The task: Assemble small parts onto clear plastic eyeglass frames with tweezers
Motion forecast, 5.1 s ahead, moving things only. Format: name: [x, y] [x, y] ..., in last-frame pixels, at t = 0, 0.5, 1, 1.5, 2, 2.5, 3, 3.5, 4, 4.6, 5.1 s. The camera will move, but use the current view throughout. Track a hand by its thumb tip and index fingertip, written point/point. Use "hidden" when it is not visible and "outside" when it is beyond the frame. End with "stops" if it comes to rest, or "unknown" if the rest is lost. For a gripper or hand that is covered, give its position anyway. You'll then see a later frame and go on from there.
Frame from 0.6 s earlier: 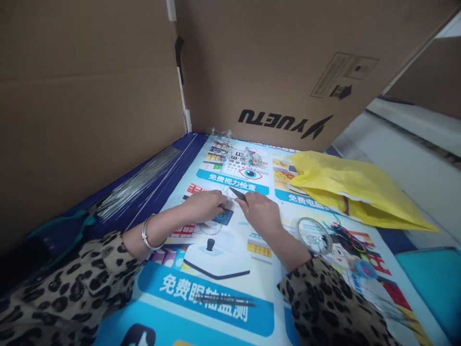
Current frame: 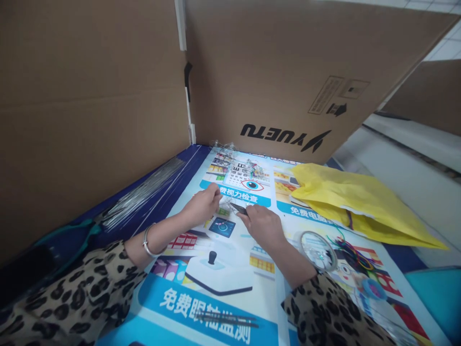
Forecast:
thin clear eyeglass frame: [224, 208] [224, 207] [224, 209] [226, 211] [228, 213] [229, 213] [228, 211] [226, 207] [228, 211] [229, 215] [230, 215]
left hand: [220, 196]/[219, 199] [220, 196]/[218, 200] [220, 196]/[217, 200] [227, 196]/[223, 204] [229, 202]/[227, 209] [231, 207]/[229, 213] [229, 204]/[226, 208] [224, 199]/[223, 202] [229, 206]/[227, 210] [230, 209]/[228, 214] [228, 211]/[225, 215]

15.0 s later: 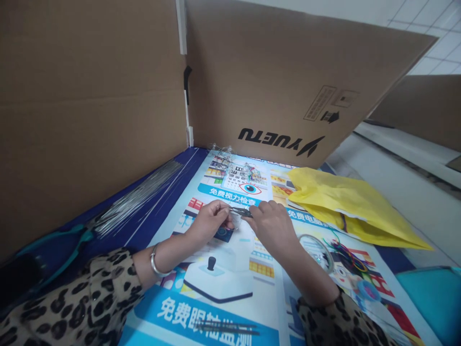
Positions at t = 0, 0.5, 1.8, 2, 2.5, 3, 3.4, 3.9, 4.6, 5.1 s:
dark metal tweezers: [241, 212] [241, 213] [236, 218] [236, 219] [235, 220] [235, 220] [243, 216] [247, 211] [249, 206] [245, 211]
thin clear eyeglass frame: [233, 217] [232, 217] [227, 217] [228, 218] [228, 217] [227, 216] [231, 217] [235, 220] [236, 222] [237, 226]
left hand: [231, 210]/[230, 214] [230, 211]/[229, 216] [225, 207]/[226, 208] [226, 210]/[228, 210] [227, 208]/[227, 210] [225, 208]/[225, 210] [228, 213]/[227, 216] [233, 222]/[231, 223] [234, 217]/[231, 219] [238, 226]/[236, 226]
right hand: [245, 217]/[253, 216] [246, 218]/[253, 216] [230, 223]/[238, 223] [230, 224]/[238, 223] [232, 224]/[239, 223] [236, 223]/[240, 223] [240, 219]/[242, 220] [241, 217]/[240, 211] [243, 218]/[243, 220] [239, 222]/[241, 228]

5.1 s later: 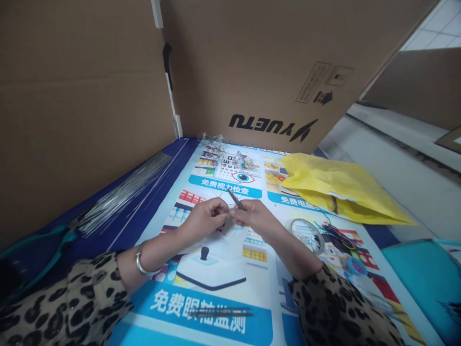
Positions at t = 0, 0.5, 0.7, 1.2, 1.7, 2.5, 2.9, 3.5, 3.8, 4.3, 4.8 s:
dark metal tweezers: [236, 200] [240, 198] [238, 200] [235, 203] [234, 203] [229, 211] [230, 210] [236, 202] [231, 210] stops
thin clear eyeglass frame: [228, 215] [226, 208] [225, 209] [224, 211] [219, 207] [220, 212] [221, 211] [221, 207] stops
left hand: [229, 216]/[228, 216] [223, 203]/[221, 209] [223, 201]/[221, 211] [227, 208]/[223, 206] [216, 207]/[217, 201] [211, 208]/[215, 210] [216, 207]/[219, 209] [214, 202]/[215, 207] [214, 202]/[214, 207] [217, 204]/[218, 209] [216, 205]/[218, 209]
right hand: [230, 211]/[233, 217] [233, 211]/[233, 211] [232, 210]/[233, 213] [230, 211]/[230, 216] [231, 211]/[227, 210] [228, 216]/[228, 218] [228, 215]/[228, 218] [234, 207]/[236, 212] [237, 213]/[239, 214] stops

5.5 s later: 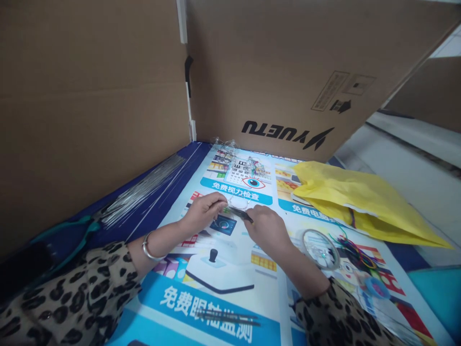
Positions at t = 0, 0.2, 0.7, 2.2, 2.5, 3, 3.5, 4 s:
thin clear eyeglass frame: [233, 210] [233, 211] [232, 213] [233, 215] [234, 217] [234, 213] [232, 216] [227, 220]
bunch of short metal wires: [227, 317] [227, 317] [227, 317] [227, 317] [227, 317] [227, 317] [227, 317] [240, 319]
left hand: [225, 203]/[226, 207] [226, 206]/[227, 210] [227, 209]/[227, 213] [232, 216]/[227, 225] [232, 217]/[230, 225] [232, 217]/[230, 223] [232, 258]/[230, 251] outside
right hand: [248, 219]/[249, 220] [247, 221]/[248, 221] [242, 222]/[244, 224] [237, 214]/[238, 218] [238, 215]/[240, 219] [240, 213]/[242, 215] [241, 218]/[238, 216] [236, 219]/[237, 217]

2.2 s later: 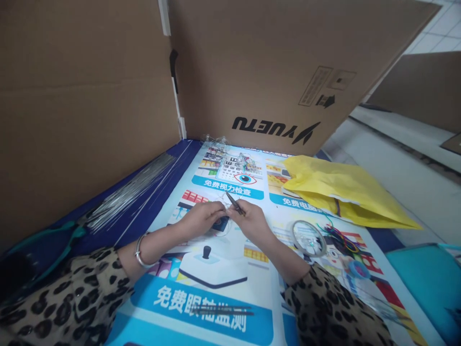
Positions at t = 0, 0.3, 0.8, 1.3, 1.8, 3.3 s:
dark metal tweezers: [235, 204] [238, 202] [238, 203] [229, 210] [225, 209] [233, 210]
thin clear eyeglass frame: [225, 211] [226, 213] [226, 209] [224, 212] [220, 216] [224, 222]
bunch of short metal wires: [222, 309] [222, 309] [222, 309] [222, 309] [234, 310] [237, 264]
left hand: [224, 212]/[220, 221] [224, 213]/[223, 222] [224, 214]/[222, 219] [225, 253]/[223, 247] [226, 340]/[246, 345] [228, 268]/[226, 273]

